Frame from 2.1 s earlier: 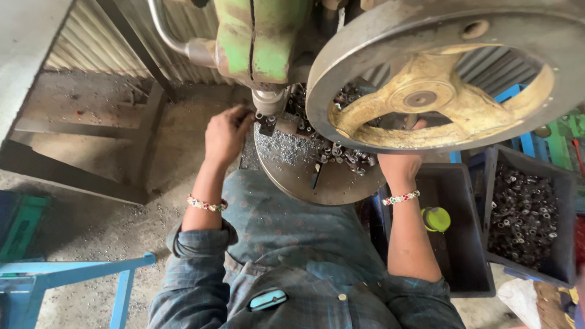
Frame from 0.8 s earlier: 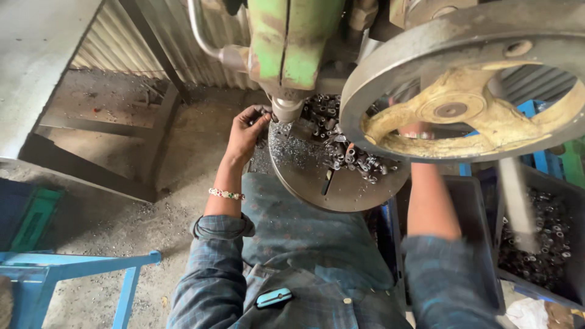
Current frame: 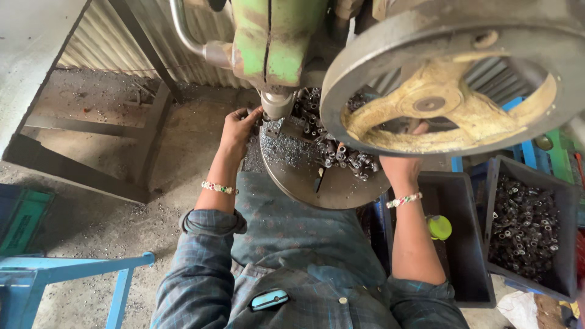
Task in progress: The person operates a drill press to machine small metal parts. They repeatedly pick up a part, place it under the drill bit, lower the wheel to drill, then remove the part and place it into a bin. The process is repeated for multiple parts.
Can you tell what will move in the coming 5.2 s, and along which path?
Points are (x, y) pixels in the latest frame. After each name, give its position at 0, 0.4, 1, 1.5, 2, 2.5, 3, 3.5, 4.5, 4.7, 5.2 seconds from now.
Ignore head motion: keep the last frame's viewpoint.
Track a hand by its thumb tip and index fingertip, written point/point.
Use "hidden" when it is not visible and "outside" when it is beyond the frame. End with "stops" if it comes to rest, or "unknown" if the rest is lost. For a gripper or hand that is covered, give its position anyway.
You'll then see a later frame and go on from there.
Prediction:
steel drill press feed lever: (413, 125) (461, 152) (422, 102) (418, 53) (418, 53) (416, 106) (415, 113) (415, 119) (417, 110) (415, 113) (450, 184)
handful of small metal parts: (256, 115) (258, 111) (241, 156) (323, 146) (296, 151) (235, 132) (245, 120) (244, 114) (241, 119) (243, 115) (246, 110)
left hand: (262, 107)/(261, 115) (264, 103)/(264, 109) (231, 138)/(233, 139) (337, 155)/(322, 146) (312, 149)/(310, 148) (242, 125)/(242, 123) (254, 120)/(255, 114) (259, 113)/(258, 110) (245, 108)/(245, 115) (254, 104)/(253, 111) (262, 105)/(264, 110)
right hand: (380, 138)/(404, 123) (398, 74)/(426, 62) (383, 140)/(405, 134) (378, 139)/(403, 129) (379, 140)/(402, 133) (383, 139)/(403, 135) (383, 143)/(399, 137) (385, 142)/(405, 131) (381, 148)/(407, 138) (379, 148)/(402, 140) (394, 70)/(425, 57)

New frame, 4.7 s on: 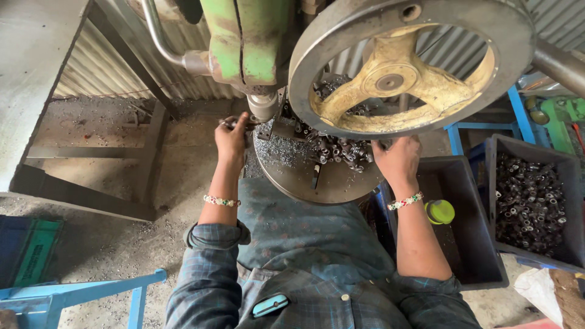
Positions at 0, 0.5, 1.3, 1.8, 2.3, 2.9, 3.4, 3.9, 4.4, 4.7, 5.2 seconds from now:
steel drill press feed lever: (404, 101) (447, 167) (369, 76) (352, 76) (375, 76) (396, 50) (404, 48) (406, 46) (406, 50) (536, 138) (457, 148)
handful of small metal parts: (237, 122) (239, 117) (262, 211) hidden hidden hidden hidden hidden hidden hidden hidden
handful of small metal parts: hidden hidden hidden hidden hidden (344, 145) (285, 178) (238, 126) (247, 124) (240, 119) (245, 120)
left hand: (246, 110)/(245, 117) (253, 110)/(257, 115) (260, 189)/(266, 191) (492, 188)/(462, 181) (345, 180)/(347, 174) (351, 160)/(359, 147) (283, 172)/(289, 161) (246, 125)/(239, 119) (244, 117)/(249, 114) (245, 115)/(246, 113) (248, 115)/(250, 108)
right hand: (373, 140)/(394, 130) (378, 62)/(407, 46) (355, 148)/(379, 128) (347, 168)/(377, 130) (356, 147)/(382, 126) (369, 139)/(400, 117) (372, 141)/(393, 125) (373, 138)/(390, 130) (374, 140)/(387, 129) (360, 116)/(393, 93) (372, 70)/(410, 48)

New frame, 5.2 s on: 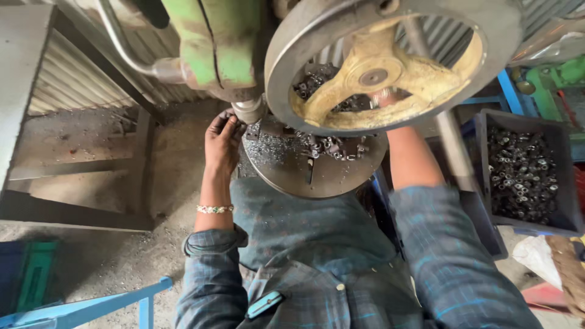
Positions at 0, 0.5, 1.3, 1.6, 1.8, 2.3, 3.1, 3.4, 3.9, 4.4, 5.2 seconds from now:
steel drill press feed lever: (448, 128) (389, 82) (454, 153) (449, 126) (387, 80) (378, 113) (387, 78) (394, 79) (392, 95) (446, 153) (391, 87)
handful of small metal parts: (232, 121) (225, 124) (234, 130) (234, 127) (187, 132) (282, 156) (258, 152) (220, 129) (231, 127) (232, 122) (222, 126)
left hand: (234, 115)/(235, 108) (226, 113)/(225, 121) (234, 111)/(236, 117) (233, 106)/(236, 111) (175, 121)/(182, 127) (302, 162)/(289, 153) (271, 145)/(263, 136) (217, 126)/(215, 122) (230, 123)/(229, 119) (234, 116)/(236, 111) (214, 114)/(218, 121)
right hand: (356, 56)/(392, 30) (360, 122)/(379, 108) (360, 60)/(395, 39) (354, 59)/(387, 31) (357, 115)/(381, 105) (358, 119)/(382, 104) (363, 119)/(376, 115) (365, 121)/(381, 109) (365, 123)/(383, 102) (363, 59)/(392, 43) (363, 125)/(381, 113)

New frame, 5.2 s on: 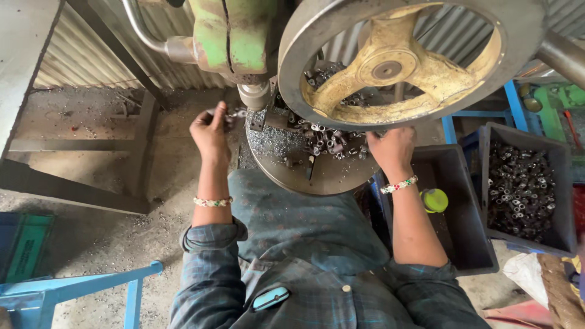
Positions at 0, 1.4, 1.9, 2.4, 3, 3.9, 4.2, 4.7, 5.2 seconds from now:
steel drill press feed lever: (399, 91) (458, 165) (400, 86) (398, 94) (394, 90) (400, 101) (399, 112) (455, 148) (398, 95)
handful of small metal parts: (227, 115) (239, 119) (207, 129) (271, 159) (292, 148) (234, 119) (241, 116) (239, 113) (234, 116)
left hand: (220, 102)/(223, 109) (241, 98)/(244, 107) (199, 118)/(203, 123) (282, 154)/(277, 150) (299, 155)/(289, 139) (237, 119)/(236, 112) (241, 112)/(245, 107) (241, 108)/(241, 103) (229, 103)/(233, 113)
right hand: (367, 127)/(386, 116) (373, 67)/(397, 53) (368, 124)/(388, 111) (365, 124)/(388, 111) (366, 126)/(387, 113) (370, 130)/(386, 113) (363, 120)/(396, 100) (370, 54)/(417, 30) (370, 131)/(379, 125)

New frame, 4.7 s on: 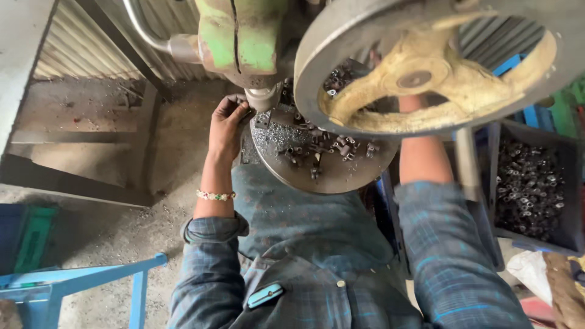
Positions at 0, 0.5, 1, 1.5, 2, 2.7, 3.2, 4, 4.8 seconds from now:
steel drill press feed lever: (465, 146) (407, 90) (564, 124) (476, 137) (410, 74) (409, 74) (410, 82) (411, 99) (410, 83)
handful of small metal parts: (243, 109) (238, 111) (244, 115) (245, 112) (265, 148) (291, 161) (242, 116) (254, 116) (237, 110)
left hand: (246, 103)/(245, 98) (234, 98)/(237, 108) (244, 101)/(247, 107) (243, 92)/(247, 96) (274, 146)/(267, 140) (297, 161)/(291, 150) (239, 113)/(241, 108) (248, 95)/(234, 84) (226, 98)/(231, 100)
right hand: (380, 47)/(430, 22) (377, 128)/(387, 121) (367, 110)/(395, 87) (373, 55)/(420, 32) (376, 118)/(404, 105) (376, 119)/(401, 109) (377, 121)/(403, 109) (379, 126)/(397, 109) (372, 103)/(395, 82)

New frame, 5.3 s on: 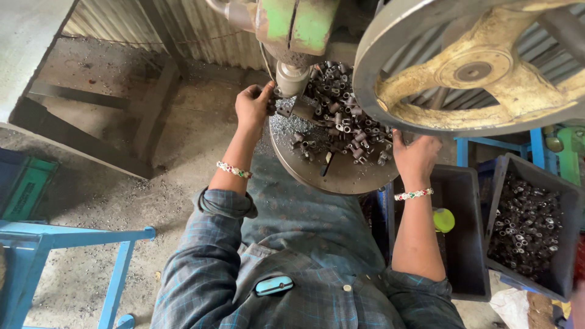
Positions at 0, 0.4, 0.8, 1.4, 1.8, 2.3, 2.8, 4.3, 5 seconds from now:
steel drill press feed lever: (440, 98) (505, 172) (433, 103) (436, 89) (434, 89) (439, 94) (440, 96) (567, 166) (433, 108)
handful of small metal parts: (269, 97) (271, 100) (258, 96) (290, 146) (325, 131) (275, 143) (259, 108) (263, 92) (250, 96)
left hand: (274, 83)/(272, 95) (278, 83)/(278, 94) (243, 80)/(249, 88) (302, 148)/(297, 138) (333, 150)/(335, 143) (274, 137)/(275, 129) (263, 110)/(253, 94) (267, 91)/(268, 82) (246, 85)/(249, 90)
right hand: (394, 133)/(422, 126) (399, 75)/(427, 59) (398, 101)/(417, 88) (397, 129)/(413, 120) (396, 126)/(414, 121) (396, 126)/(409, 130) (400, 128)/(410, 127) (389, 108)/(406, 95) (390, 135)/(413, 121)

